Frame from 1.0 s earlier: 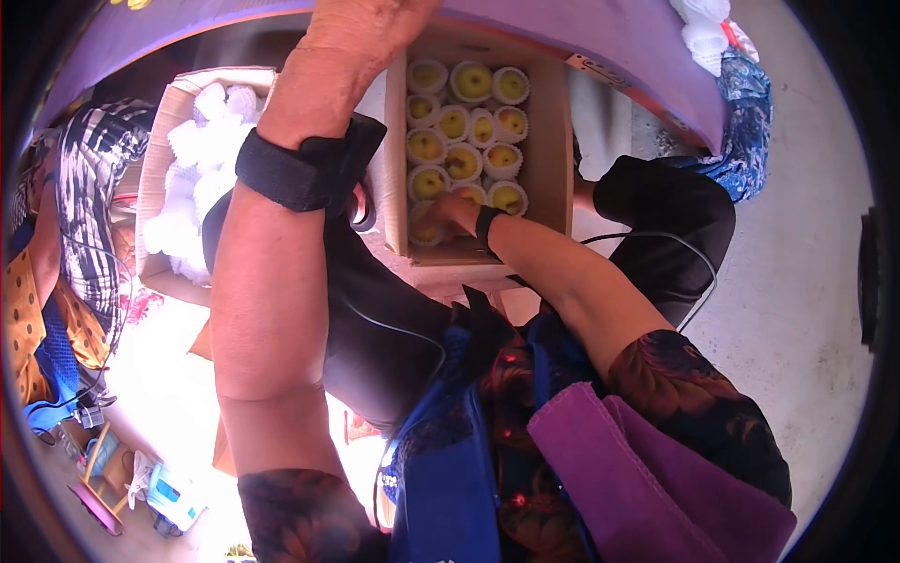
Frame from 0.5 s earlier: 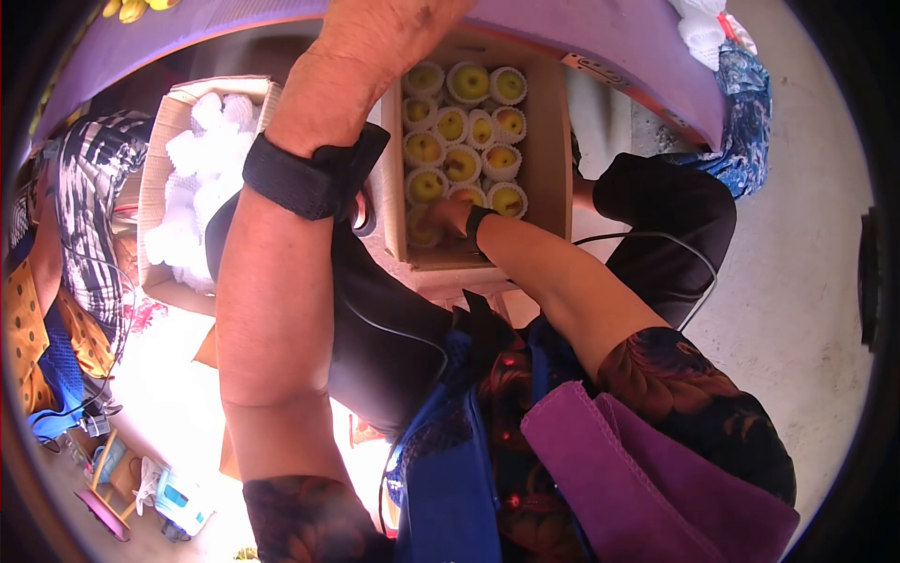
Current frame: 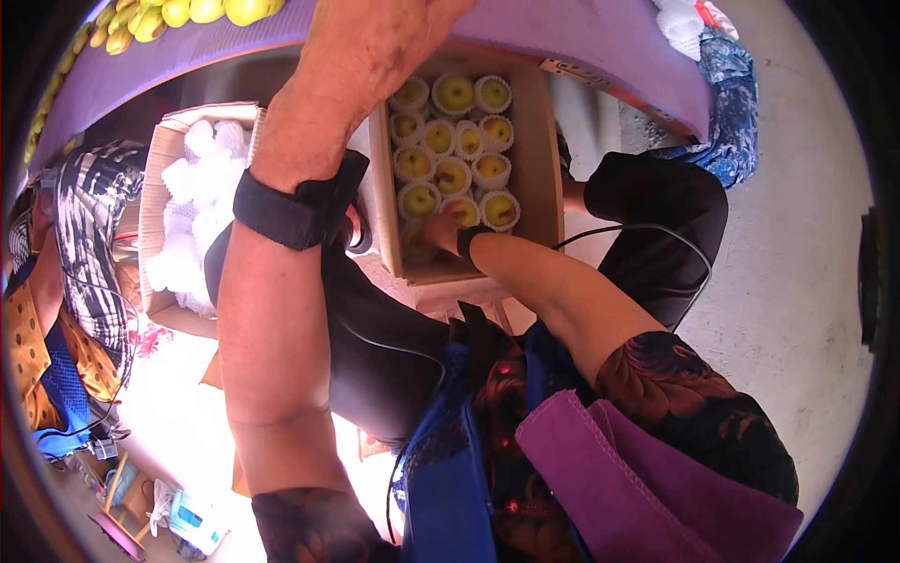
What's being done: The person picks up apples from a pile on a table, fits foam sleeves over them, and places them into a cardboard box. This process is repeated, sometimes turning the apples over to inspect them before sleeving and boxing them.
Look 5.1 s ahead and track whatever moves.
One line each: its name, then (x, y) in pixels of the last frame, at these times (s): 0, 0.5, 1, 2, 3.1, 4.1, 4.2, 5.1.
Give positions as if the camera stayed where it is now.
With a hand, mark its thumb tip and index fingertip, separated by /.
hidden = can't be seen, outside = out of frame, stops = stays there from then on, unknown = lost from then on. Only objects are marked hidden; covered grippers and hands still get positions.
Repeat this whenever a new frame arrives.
white foam net sleeve: hidden hidden hidden hidden outside (490, 14) (494, 25) (494, 13)
left hand: outside (485, 10)/(451, 14) (480, 14)/(452, 3) (533, 23)/(484, 26) outside outside (478, 1)/outside outside
right hand: (424, 237)/(428, 235) (420, 242)/(428, 241) (434, 239)/(434, 237) (597, 25)/(588, 9) outside outside outside outside

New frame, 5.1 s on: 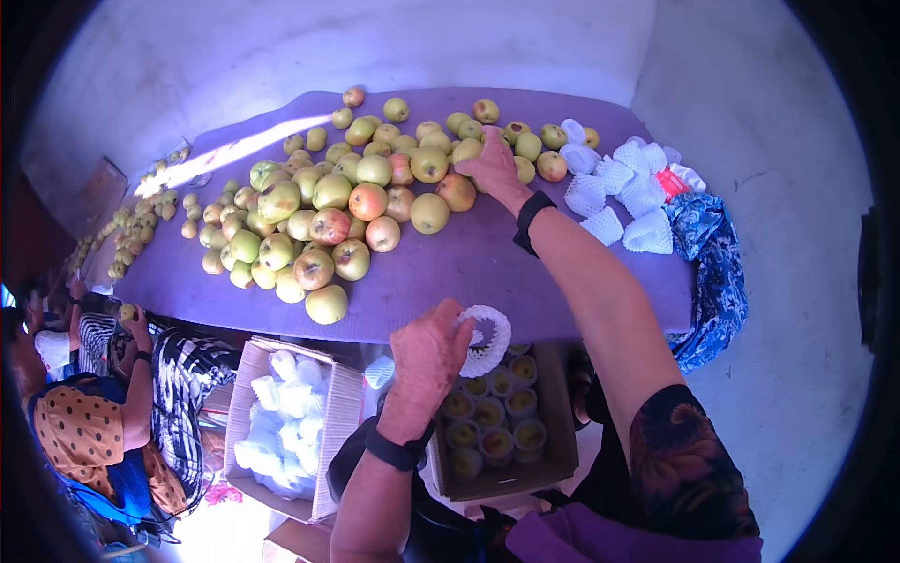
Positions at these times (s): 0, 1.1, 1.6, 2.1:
white foam net sleeve: (480, 339) (489, 310) stops
large yellow-green apple: (468, 153) (521, 321) stops
left hand: (471, 322)/(457, 315) (479, 300)/(467, 296) (479, 299)/(471, 298) (517, 312)/(482, 286)
right hand: (458, 165)/(481, 129) (522, 345)/(519, 287) (518, 342)/(520, 295) (513, 342)/(515, 291)

